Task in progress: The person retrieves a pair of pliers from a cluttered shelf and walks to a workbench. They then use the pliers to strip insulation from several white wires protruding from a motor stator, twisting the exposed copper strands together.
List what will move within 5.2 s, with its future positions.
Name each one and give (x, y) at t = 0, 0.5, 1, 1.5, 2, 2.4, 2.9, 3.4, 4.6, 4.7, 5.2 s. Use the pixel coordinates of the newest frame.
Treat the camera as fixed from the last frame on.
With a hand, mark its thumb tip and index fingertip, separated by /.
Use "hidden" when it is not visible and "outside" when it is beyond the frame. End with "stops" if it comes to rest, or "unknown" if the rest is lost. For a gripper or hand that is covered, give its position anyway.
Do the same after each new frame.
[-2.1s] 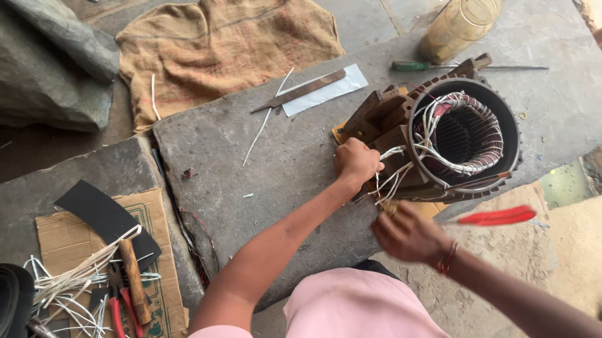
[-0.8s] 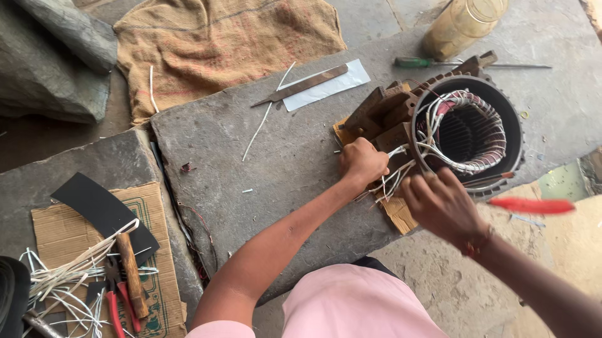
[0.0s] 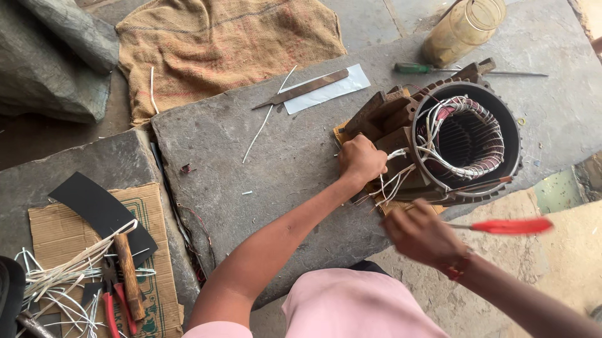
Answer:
red-handled scissors: (468, 227) (390, 250) (378, 257) (377, 246) (372, 249) (418, 281) (378, 246) (377, 243) (426, 289) (426, 280) (426, 264)
bunch of white stator lead wires: (391, 171) (392, 176) (388, 176) (385, 174) (383, 173) (387, 178) (382, 179) (383, 178) (381, 186) stops
left hand: (377, 157)/(379, 164) (389, 177)/(385, 177) (384, 175)/(381, 176) (380, 175)/(378, 177) (375, 178)/(376, 177) (379, 179)/(378, 180) (369, 178)/(369, 182) (372, 184)/(373, 182) stops
right hand: (389, 221)/(391, 216) (387, 199)/(386, 199) (385, 197)/(389, 206) (386, 193)/(382, 199) (389, 190)/(390, 202) (386, 208)/(389, 215) (383, 202)/(387, 201) (383, 200)/(386, 202) (384, 215)/(392, 223) (387, 208)/(393, 215) (378, 208)/(386, 214)

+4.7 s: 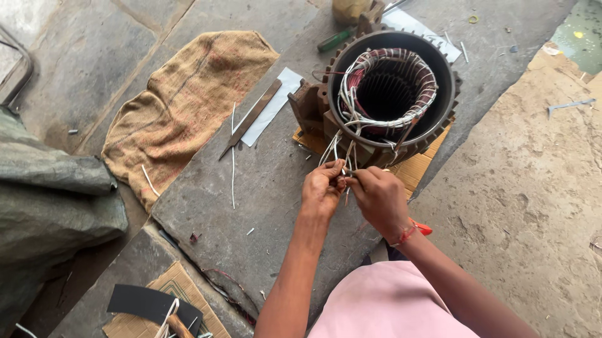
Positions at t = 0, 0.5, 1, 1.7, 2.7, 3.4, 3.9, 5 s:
red-handled scissors: (416, 225) (414, 209) (429, 206) (429, 182) (435, 177) (434, 204) (434, 192) (457, 186)
bunch of white stator lead wires: (341, 157) (341, 158) (341, 161) (343, 159) (350, 159) (351, 163) (352, 160) (360, 151)
left hand: (337, 161)/(341, 162) (339, 164)/(340, 162) (340, 164)/(342, 164) (345, 162)/(344, 165) (354, 165)/(352, 166) (354, 169)/(352, 170) (357, 168)/(355, 172) (361, 161)/(360, 165)
right hand: (348, 180)/(358, 183) (346, 182)/(356, 183) (353, 196)/(371, 197) (360, 193)/(367, 192) (367, 182)/(364, 175) (371, 220)/(380, 214) (373, 189)/(372, 182) (383, 196)/(387, 192)

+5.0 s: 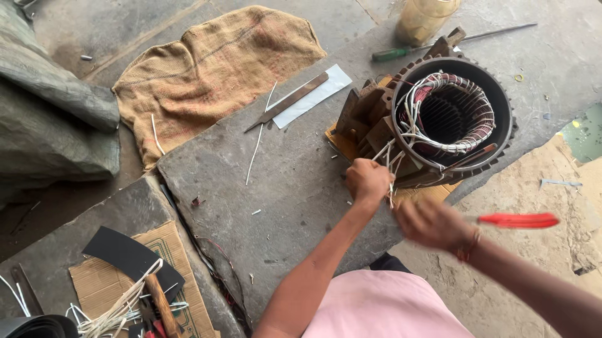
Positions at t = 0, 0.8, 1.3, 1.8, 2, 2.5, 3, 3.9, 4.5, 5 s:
red-handled scissors: (476, 220) (474, 206) (476, 196) (471, 243) (450, 256) (442, 230) (443, 244) (432, 243) (420, 278) (439, 288)
bunch of white stator lead wires: (390, 161) (391, 166) (391, 166) (391, 167) (390, 172) (389, 172) (390, 177) (387, 177) (376, 177) (376, 166)
left hand: (388, 171)/(386, 175) (382, 172)/(382, 179) (381, 170)/(381, 174) (382, 172)/(383, 177) (388, 179)/(384, 179) (387, 181)/(384, 181) (391, 184)/(387, 185) (382, 187)/(379, 189) (372, 182)/(370, 182) (366, 166)/(366, 172)
right hand: (400, 210)/(405, 207) (397, 205)/(402, 203) (405, 194)/(407, 188) (395, 233)/(406, 231) (398, 216)/(406, 225) (386, 201)/(388, 216) (384, 209)/(394, 225) (372, 210)/(376, 220) (367, 246)/(373, 255) (405, 233)/(407, 245)

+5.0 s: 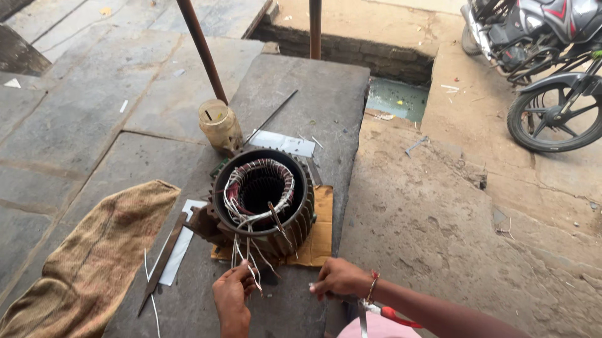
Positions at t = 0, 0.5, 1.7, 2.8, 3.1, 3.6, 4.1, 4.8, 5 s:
red-handled scissors: (365, 306) (340, 298) (280, 327) (249, 336) (254, 335) (268, 328) (280, 308) (275, 291) (274, 287)
left hand: (244, 261)/(250, 266) outside/(298, 326) outside outside outside outside (267, 320)/(266, 318) (267, 288)/(264, 287) (243, 292)/(241, 291)
right hand: (310, 287)/(321, 294) (312, 248)/(312, 262) (285, 298)/(280, 292) (273, 283)/(273, 280) (285, 263)/(283, 268) (292, 309)/(282, 294) (300, 269)/(299, 258) (293, 297)/(280, 289) (284, 284)/(272, 278)

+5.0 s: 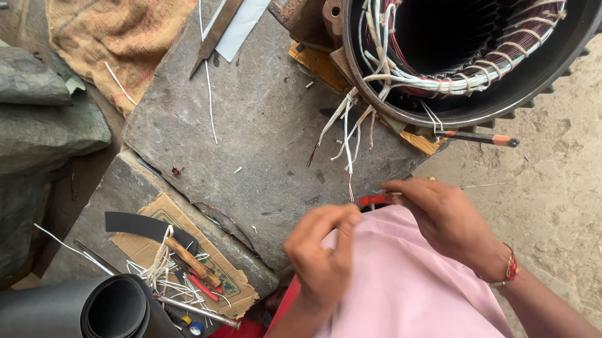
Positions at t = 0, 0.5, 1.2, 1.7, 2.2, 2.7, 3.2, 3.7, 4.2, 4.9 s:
red-handled scissors: (386, 198) (387, 216) (410, 231) (404, 229) (417, 215) (454, 183) (447, 180) (456, 165) (473, 170) (470, 154)
bunch of white stator lead wires: (347, 130) (347, 130) (347, 130) (347, 130) (347, 130) (363, 118) (367, 113) stops
left hand: (355, 211)/(353, 207) (373, 222)/(366, 210) (361, 247)/(362, 246) (365, 259)/(365, 255) (349, 185)/(351, 189) (366, 133)/(364, 144) (373, 128)/(367, 139) (369, 126)/(372, 131) stops
right hand: (400, 205)/(388, 186) (390, 221)/(375, 206) (400, 224)/(398, 213) (398, 205)/(391, 193) (398, 184)/(397, 181) (393, 165)/(385, 156) (363, 174)/(375, 148) (370, 154)/(382, 147) (383, 163)/(389, 159) (373, 168)/(389, 152)

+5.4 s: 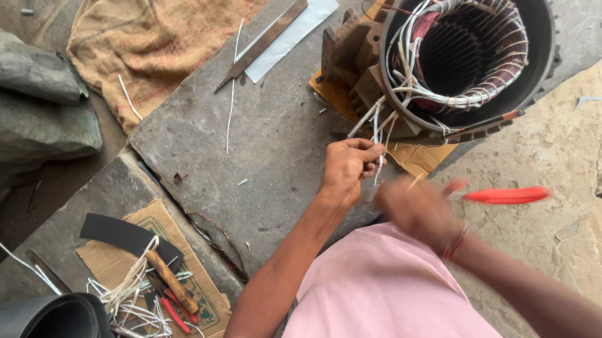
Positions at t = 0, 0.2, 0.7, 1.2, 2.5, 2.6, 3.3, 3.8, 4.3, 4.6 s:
red-handled scissors: (453, 195) (454, 217) (464, 183) (474, 184) (458, 203) (457, 204) (472, 192) (444, 226) (459, 195) (428, 234)
right hand: (373, 204)/(379, 200) (374, 215)/(388, 214) (381, 171)/(401, 178) (375, 186)/(413, 180) (376, 179)/(401, 186) (378, 180)/(400, 185) (374, 193)/(412, 186) (360, 228)/(387, 225) (381, 180)/(399, 184) (368, 228)/(380, 228)

